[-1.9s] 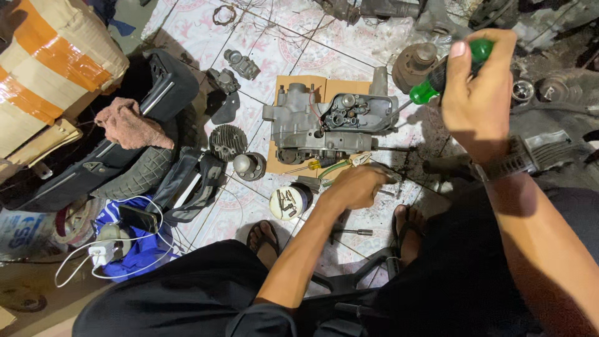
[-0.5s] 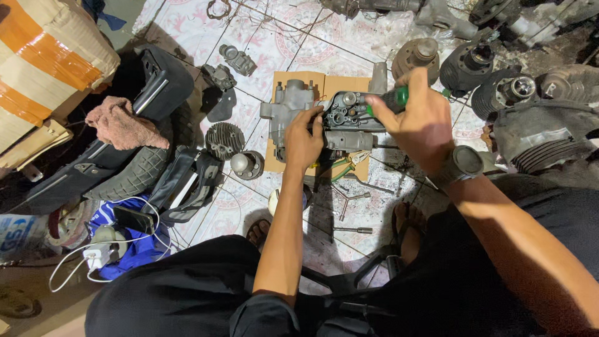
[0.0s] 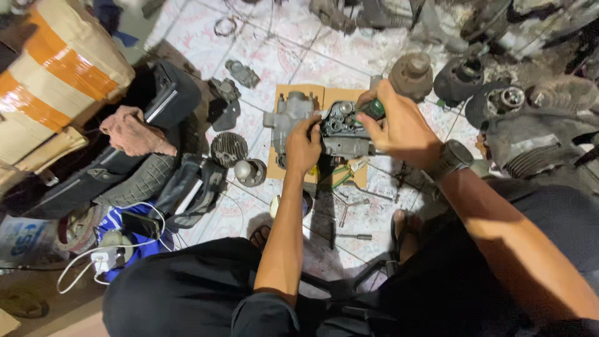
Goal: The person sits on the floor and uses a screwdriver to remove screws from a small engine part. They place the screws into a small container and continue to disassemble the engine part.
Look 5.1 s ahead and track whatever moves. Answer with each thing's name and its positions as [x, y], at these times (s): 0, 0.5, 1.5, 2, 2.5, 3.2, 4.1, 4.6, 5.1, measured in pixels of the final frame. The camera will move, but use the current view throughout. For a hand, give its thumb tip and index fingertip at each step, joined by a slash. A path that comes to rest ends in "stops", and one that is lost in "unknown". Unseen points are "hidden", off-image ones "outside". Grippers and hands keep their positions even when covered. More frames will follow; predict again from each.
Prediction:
green-handled screwdriver: [371, 110] [384, 108] [381, 109] [382, 110] [384, 107] [380, 111] [380, 104] [382, 106] [380, 110]
left hand: [315, 127]/[320, 117] [316, 126]/[321, 117] [310, 123]/[320, 108] [303, 131]/[294, 108] [309, 128]/[312, 109] [325, 130]/[330, 115] [345, 130]/[344, 121] stops
right hand: [359, 121]/[368, 102] [378, 112]/[380, 82] [373, 111]/[382, 87] [372, 120]/[384, 84] [377, 108]/[385, 83] [374, 117]/[381, 83] [371, 111]/[387, 80] [373, 105]/[388, 78] [376, 119]/[382, 76]

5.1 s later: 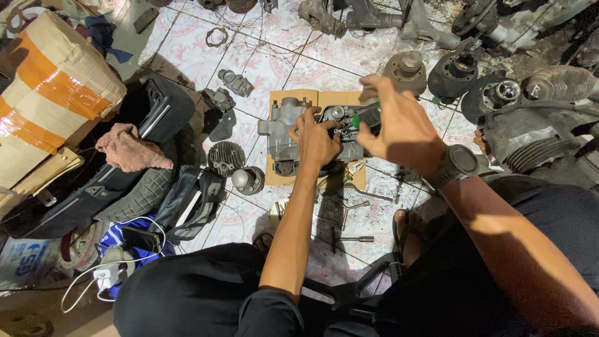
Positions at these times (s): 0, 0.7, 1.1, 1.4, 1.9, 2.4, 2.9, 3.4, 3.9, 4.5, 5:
right hand: [364, 125]/[368, 82] [365, 130]/[362, 93] [361, 120]/[363, 85] [364, 113]/[372, 83] [359, 120]/[369, 86] [359, 114]/[369, 88] [357, 120]/[365, 89] [358, 116]/[367, 92] [356, 119]/[369, 91] [358, 125]/[365, 86] [364, 115]/[371, 87]

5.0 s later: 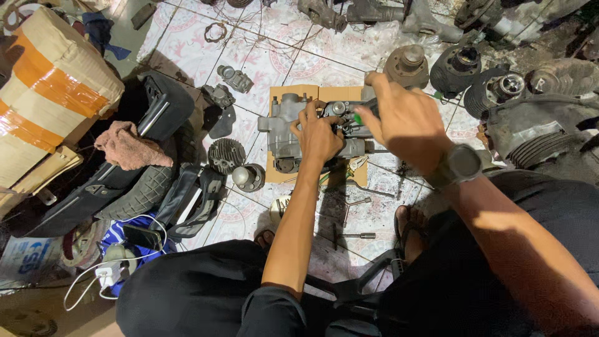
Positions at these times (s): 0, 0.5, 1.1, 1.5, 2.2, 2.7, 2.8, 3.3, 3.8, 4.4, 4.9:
green-handled screwdriver: [368, 110] [364, 110] [382, 90] [390, 102] [389, 116] [411, 97] [402, 104] [374, 141] [345, 195] [328, 187] [327, 187]
left hand: [337, 135]/[340, 127] [339, 133]/[340, 128] [332, 135]/[332, 127] [274, 177]/[280, 170] [283, 212]/[281, 214] [263, 163]/[268, 164] [264, 159]/[269, 160] [268, 147]/[275, 144] [235, 148]/[242, 144] stops
right hand: [365, 111]/[371, 82] [356, 115]/[368, 91] [370, 89]/[391, 64] [391, 93]/[409, 79] [383, 106]/[405, 95] [412, 84]/[439, 67] [399, 95]/[422, 82] [366, 147]/[373, 132] [348, 202]/[346, 192] [333, 188]/[330, 187] [314, 184]/[308, 173]

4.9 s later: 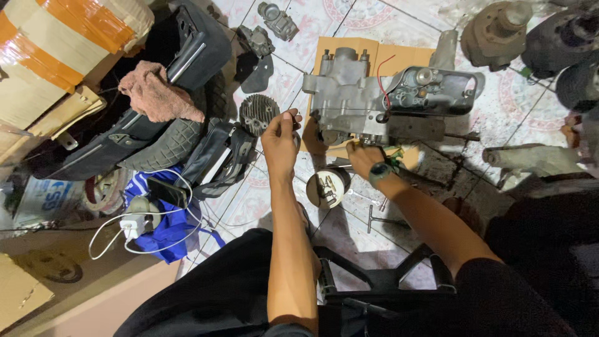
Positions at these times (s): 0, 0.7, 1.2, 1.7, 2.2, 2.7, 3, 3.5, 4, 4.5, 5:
yellow-handled screwdriver: [363, 145] [378, 160] [460, 164] [558, 139] [581, 56] [539, 45] [526, 45] [520, 47] [517, 52] [510, 48] [532, 51]
small metal screw: [295, 118] [298, 113] [408, 132] [425, 104] hidden hidden hidden hidden hidden hidden hidden
left hand: [287, 115]/[296, 111] [289, 110]/[299, 105] [407, 139]/[415, 137] [421, 100]/[425, 95] [431, 89]/[437, 81] [413, 93]/[429, 74] [412, 95]/[429, 76] [411, 95]/[427, 74] [406, 95]/[423, 75] [405, 97]/[420, 73] [390, 81]/[403, 66]
right hand: [357, 159]/[351, 146] [366, 167]/[360, 156] [447, 193]/[436, 160] [547, 159]/[535, 113] [575, 58]/outside [527, 42]/[566, 16] [512, 44]/[548, 16] [514, 37]/[535, 21] [535, 22]/[526, 29] [496, 41]/[502, 35] [527, 45]/[569, 2]

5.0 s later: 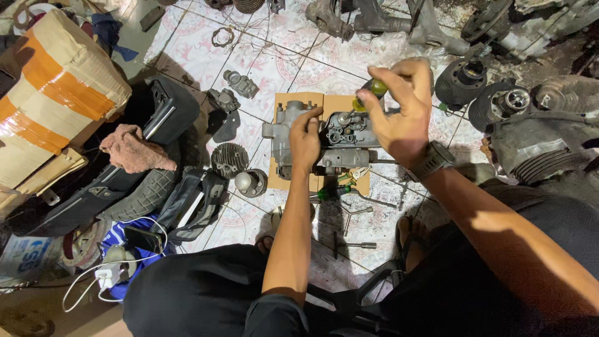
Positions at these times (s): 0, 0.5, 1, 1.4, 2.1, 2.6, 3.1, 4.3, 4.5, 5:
left hand: [313, 120]/[322, 109] [310, 122]/[318, 111] [306, 122]/[316, 111] [309, 122]/[318, 112] [345, 130]/[340, 107] [346, 129]/[341, 107] [346, 129]/[342, 107] [346, 124]/[346, 115] stops
right hand: [361, 92]/[372, 67] [376, 98]/[382, 65] [374, 97]/[377, 70] [371, 95]/[378, 69] [379, 97]/[379, 66] [377, 97]/[378, 64] [380, 96]/[381, 60] [379, 97]/[380, 62] [381, 95]/[381, 60] [376, 96]/[378, 64]

